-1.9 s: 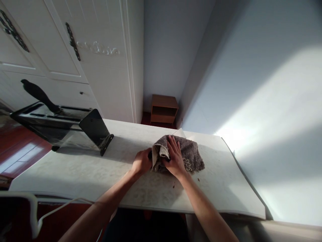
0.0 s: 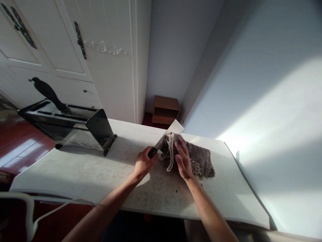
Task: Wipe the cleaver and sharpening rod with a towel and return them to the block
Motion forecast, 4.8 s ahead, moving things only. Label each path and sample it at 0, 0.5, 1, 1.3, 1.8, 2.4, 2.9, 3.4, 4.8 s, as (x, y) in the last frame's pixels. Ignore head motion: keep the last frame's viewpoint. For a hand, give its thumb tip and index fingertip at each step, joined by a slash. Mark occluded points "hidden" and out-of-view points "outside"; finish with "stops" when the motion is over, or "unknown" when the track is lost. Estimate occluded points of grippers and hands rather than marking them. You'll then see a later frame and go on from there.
steel cleaver with black handle: (166, 139) (165, 138) (170, 145) (171, 144) (169, 142) (163, 139) (171, 147) (174, 145) (171, 144)
brown patterned towel: (189, 158) (188, 156) (191, 158) (190, 158) (192, 160) (188, 159) (186, 163) stops
left hand: (157, 154)/(156, 152) (157, 154)/(156, 152) (158, 159)/(157, 159) (159, 158)/(158, 159) (157, 155)/(157, 154) (153, 151)/(153, 150) (159, 158)/(158, 154) (159, 161)/(159, 154) (158, 157)/(157, 153)
right hand: (177, 155)/(176, 143) (172, 158)/(171, 145) (171, 153)/(187, 139) (178, 150)/(189, 141) (185, 148)/(187, 146) (190, 150)/(193, 145) (180, 149)/(188, 146) (172, 153)/(174, 150) (167, 159)/(162, 153)

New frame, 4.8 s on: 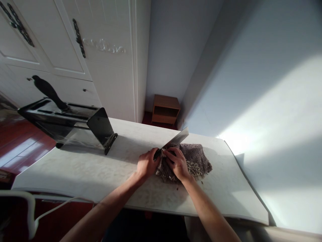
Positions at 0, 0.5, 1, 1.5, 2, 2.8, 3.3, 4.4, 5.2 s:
steel cleaver with black handle: (171, 143) (168, 139) (167, 141) (176, 147) (173, 149) (172, 146) (174, 155) (170, 149) (161, 136)
brown patterned towel: (186, 162) (188, 163) (193, 163) (193, 163) (200, 164) (203, 162) (204, 162) (202, 163) (199, 163)
left hand: (158, 156)/(158, 151) (158, 152)/(156, 149) (157, 152)/(156, 147) (159, 159)/(160, 151) (161, 159)/(161, 157) (158, 155)/(158, 154) (158, 160)/(156, 160) (158, 157)/(156, 157) (160, 150)/(152, 156)
right hand: (167, 158)/(163, 152) (171, 155)/(168, 150) (189, 148)/(191, 145) (177, 154)/(177, 149) (195, 147)/(196, 142) (207, 144)/(207, 141) (211, 145)/(209, 143) (198, 145)/(196, 140) (192, 144)/(189, 143)

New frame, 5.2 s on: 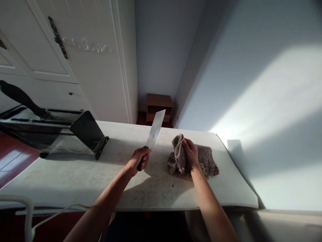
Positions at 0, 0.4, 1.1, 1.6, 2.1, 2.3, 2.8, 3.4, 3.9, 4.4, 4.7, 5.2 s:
steel cleaver with black handle: (152, 136) (152, 137) (160, 140) (161, 139) (162, 145) (162, 146) (165, 149) (166, 148) (169, 147) (172, 146) (170, 143) (166, 137)
brown patterned towel: (192, 158) (190, 157) (178, 160) (178, 160) (184, 156) (186, 155) (192, 155) (188, 155) (189, 157) (190, 157) (189, 156) (181, 161)
left hand: (152, 150)/(144, 156) (152, 153)/(148, 159) (159, 163)/(148, 168) (159, 161)/(148, 168) (160, 169)/(149, 170) (160, 172)/(149, 172) (158, 173)/(153, 171) (159, 174)/(152, 172) (162, 169)/(160, 172) (163, 165)/(162, 167) (163, 160)/(161, 166) (164, 160)/(159, 164)
right hand: (184, 141)/(181, 140) (179, 143)/(176, 141) (160, 159)/(156, 150) (158, 159)/(153, 148) (168, 148)/(166, 138) (171, 146)/(171, 136) (182, 140)/(185, 131) (187, 139)/(185, 139) (191, 139)/(189, 139) (195, 140)/(193, 140) (193, 139)/(190, 139) (172, 146)/(171, 145)

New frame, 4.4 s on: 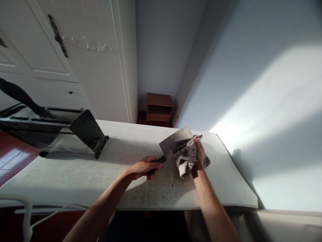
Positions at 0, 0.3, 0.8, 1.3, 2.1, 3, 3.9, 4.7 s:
steel cleaver with black handle: (172, 146) (170, 142) (166, 136) (163, 133) (166, 136) (161, 133) stops
brown patterned towel: (190, 157) (189, 156) (181, 161) (178, 162) (180, 162) (183, 162) stops
left hand: (163, 165)/(161, 167) (163, 159)/(161, 165) (164, 160)/(158, 164) (160, 154)/(157, 160) (158, 152)/(158, 160) (155, 150)/(155, 158) (156, 151)/(156, 160) (156, 152)/(154, 161)
right hand: (195, 140)/(193, 140) (193, 139)/(190, 139) (172, 146)/(171, 144) (163, 152)/(162, 149) stops

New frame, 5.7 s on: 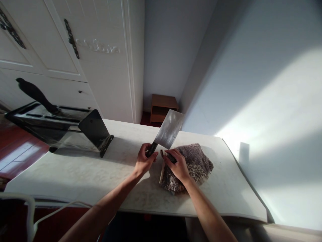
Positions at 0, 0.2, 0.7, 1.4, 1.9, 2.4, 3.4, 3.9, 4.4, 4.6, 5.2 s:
steel cleaver with black handle: (166, 133) (165, 132) (163, 132) (175, 145) (177, 145) (170, 142) (165, 134) (164, 131) (171, 134) (176, 136) (182, 139)
brown patterned towel: (187, 167) (187, 167) (187, 167) (187, 167) (186, 167) (186, 167) (185, 168) (188, 165) (181, 165) stops
left hand: (158, 152)/(152, 147) (156, 151)/(152, 144) (155, 151)/(151, 145) (157, 154)/(159, 150) (158, 154)/(158, 151) (157, 153)/(156, 148) (156, 154)/(153, 146) (158, 150)/(154, 145) (161, 154)/(161, 146) (162, 156)/(162, 145) (163, 171)/(162, 145)
right hand: (165, 157)/(164, 152) (165, 157)/(164, 153) (165, 159)/(166, 154) (168, 159)/(166, 153) (166, 155)/(165, 153) (167, 158)/(166, 153) (159, 169)/(160, 152) (166, 158)/(166, 153) (170, 153)/(169, 151) (165, 156)/(164, 153) (167, 155)/(167, 151)

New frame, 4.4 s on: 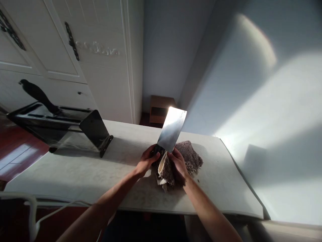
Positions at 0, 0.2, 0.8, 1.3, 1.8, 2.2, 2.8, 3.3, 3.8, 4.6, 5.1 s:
steel cleaver with black handle: (170, 134) (175, 136) (181, 138) (184, 138) (190, 139) (196, 143) (198, 141) (198, 142) (196, 142) (191, 142) (191, 143)
brown patterned towel: (179, 164) (179, 164) (179, 163) (179, 162) (179, 161) (174, 161) (177, 162) stops
left hand: (160, 153)/(161, 146) (161, 155)/(161, 145) (162, 170)/(161, 144) (162, 161)/(165, 148) (165, 162)/(166, 161) (166, 163)/(166, 165) (169, 166)/(166, 168) (170, 170)/(167, 167) (168, 167)/(163, 164) (165, 167)/(162, 159) (164, 165)/(163, 162)
right hand: (169, 153)/(167, 150) (164, 155)/(163, 152) (165, 154)/(166, 150) (170, 151)/(172, 152) (174, 149)/(175, 149) (168, 155)/(168, 161) (173, 150)/(174, 157) (176, 149)/(174, 156) (173, 151)/(171, 154) (167, 154)/(168, 165) (168, 154)/(169, 159)

